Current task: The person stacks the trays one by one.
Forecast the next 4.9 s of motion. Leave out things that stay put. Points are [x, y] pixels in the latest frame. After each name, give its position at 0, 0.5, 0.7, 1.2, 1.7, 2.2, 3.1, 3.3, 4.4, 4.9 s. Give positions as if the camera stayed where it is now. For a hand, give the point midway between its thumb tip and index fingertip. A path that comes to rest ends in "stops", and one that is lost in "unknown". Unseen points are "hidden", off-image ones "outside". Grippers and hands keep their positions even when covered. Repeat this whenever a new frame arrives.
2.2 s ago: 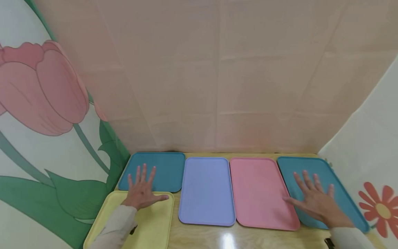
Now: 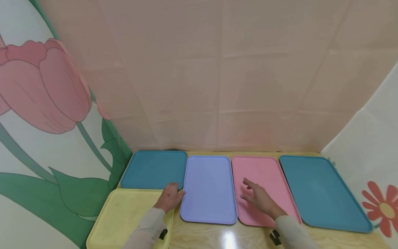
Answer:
lavender tray: [209, 189] [209, 189] [209, 189] [209, 189] [209, 189] [209, 189] [209, 188] [212, 187] [233, 186] [245, 187]
left hand: [189, 189] [191, 194] [191, 194] [191, 193] [191, 192] [190, 192] [190, 191] [193, 190] [213, 189] [225, 190]
right hand: [250, 187] [245, 189] [244, 188] [244, 187] [244, 188] [244, 188] [244, 187] [246, 187] [269, 188] [282, 190]

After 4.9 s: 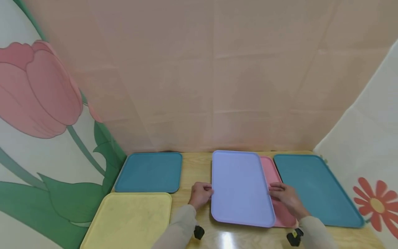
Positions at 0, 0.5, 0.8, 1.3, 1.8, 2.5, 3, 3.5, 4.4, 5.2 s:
lavender tray: [241, 187] [252, 189] [257, 189] [262, 189] [262, 188] [257, 189] [249, 190] [240, 191] [225, 192] [219, 191]
left hand: [221, 190] [231, 193] [236, 193] [242, 194] [242, 194] [238, 195] [230, 195] [221, 196] [206, 197] [208, 189]
right hand: [277, 189] [288, 191] [294, 191] [298, 190] [298, 189] [293, 190] [285, 192] [276, 194] [260, 194] [264, 189]

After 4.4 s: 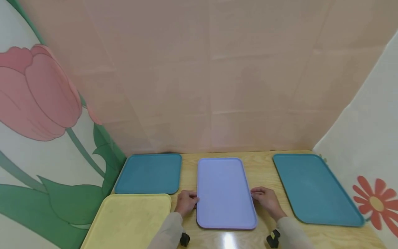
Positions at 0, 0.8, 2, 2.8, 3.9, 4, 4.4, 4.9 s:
lavender tray: [225, 192] [216, 189] stops
teal tray: [314, 189] [314, 189] [314, 188] [304, 191] [290, 192] [290, 192] [292, 193] [293, 194]
left hand: [206, 198] [208, 190] [248, 190] [256, 193] [271, 197] [272, 196] [275, 201] [276, 203]
right hand: [260, 194] [263, 189] [296, 191] [286, 194] [306, 192] [312, 192] [335, 195] [336, 201]

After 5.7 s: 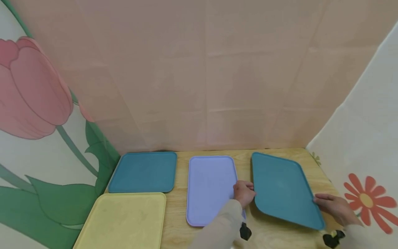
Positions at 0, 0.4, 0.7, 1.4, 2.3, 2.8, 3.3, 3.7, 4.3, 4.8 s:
teal tray: [284, 190] [277, 187] [269, 185] [253, 183] [236, 185] [227, 186] [222, 188] [219, 188] [216, 189] [215, 190]
left hand: [263, 190] [255, 186] [247, 185] [232, 189] [215, 194] [207, 197] [202, 200] [199, 200] [196, 201] [195, 202]
right hand: [321, 200] [313, 195] [305, 193] [290, 191] [272, 189] [263, 189] [257, 190] [253, 190] [250, 190] [249, 192]

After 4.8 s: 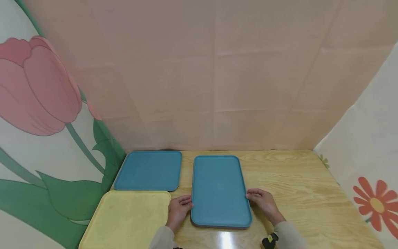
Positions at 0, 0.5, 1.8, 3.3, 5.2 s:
left hand: [200, 201] [199, 202] [156, 193] [109, 210] [96, 222]
right hand: [254, 193] [254, 194] [223, 187] [200, 192] unknown

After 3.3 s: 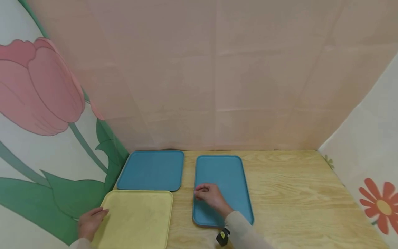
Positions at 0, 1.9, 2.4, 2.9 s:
left hand: [112, 209] [99, 221] unknown

